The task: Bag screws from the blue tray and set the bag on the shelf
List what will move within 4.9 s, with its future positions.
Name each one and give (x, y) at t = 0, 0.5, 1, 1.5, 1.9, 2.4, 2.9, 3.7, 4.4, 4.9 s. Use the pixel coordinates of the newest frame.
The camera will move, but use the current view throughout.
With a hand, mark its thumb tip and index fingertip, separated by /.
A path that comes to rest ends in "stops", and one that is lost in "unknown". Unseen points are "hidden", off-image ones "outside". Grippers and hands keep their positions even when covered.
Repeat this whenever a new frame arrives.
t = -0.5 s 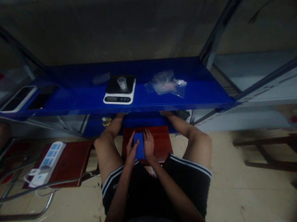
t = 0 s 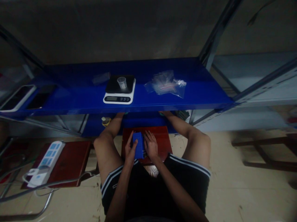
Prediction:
blue plastic tray: (138, 145) (138, 145) (138, 145) (138, 145) (138, 144) (138, 145) (137, 145) (138, 144) (127, 147) (110, 153)
left hand: (137, 139)/(132, 132) (137, 139)/(133, 132) (137, 139)/(133, 132) (137, 139)/(134, 132) (141, 151)/(131, 132) (139, 158)/(138, 135) (137, 158)/(137, 135) (136, 156)/(140, 135) (131, 161)/(125, 135) (99, 155)/(115, 142)
right hand: (146, 140)/(143, 133) (143, 143)/(143, 134) (144, 147)/(146, 134) (142, 151)/(144, 134) (142, 150)/(144, 134) (142, 150)/(144, 134) (142, 148)/(143, 134) (141, 150)/(143, 135) (143, 145)/(143, 135) (150, 139)/(150, 130)

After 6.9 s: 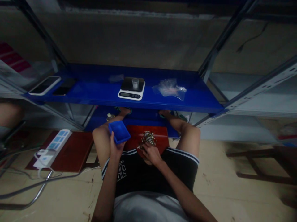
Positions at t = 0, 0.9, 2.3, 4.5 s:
blue plastic tray: (119, 131) (123, 134) (135, 133) (137, 133)
left hand: (114, 132)/(116, 129) (117, 133)/(120, 131) (129, 132)/(134, 131) (131, 133)/(133, 131)
right hand: (144, 150)/(141, 146) (137, 144)/(136, 144) (150, 133)/(147, 132) (156, 137)/(154, 135)

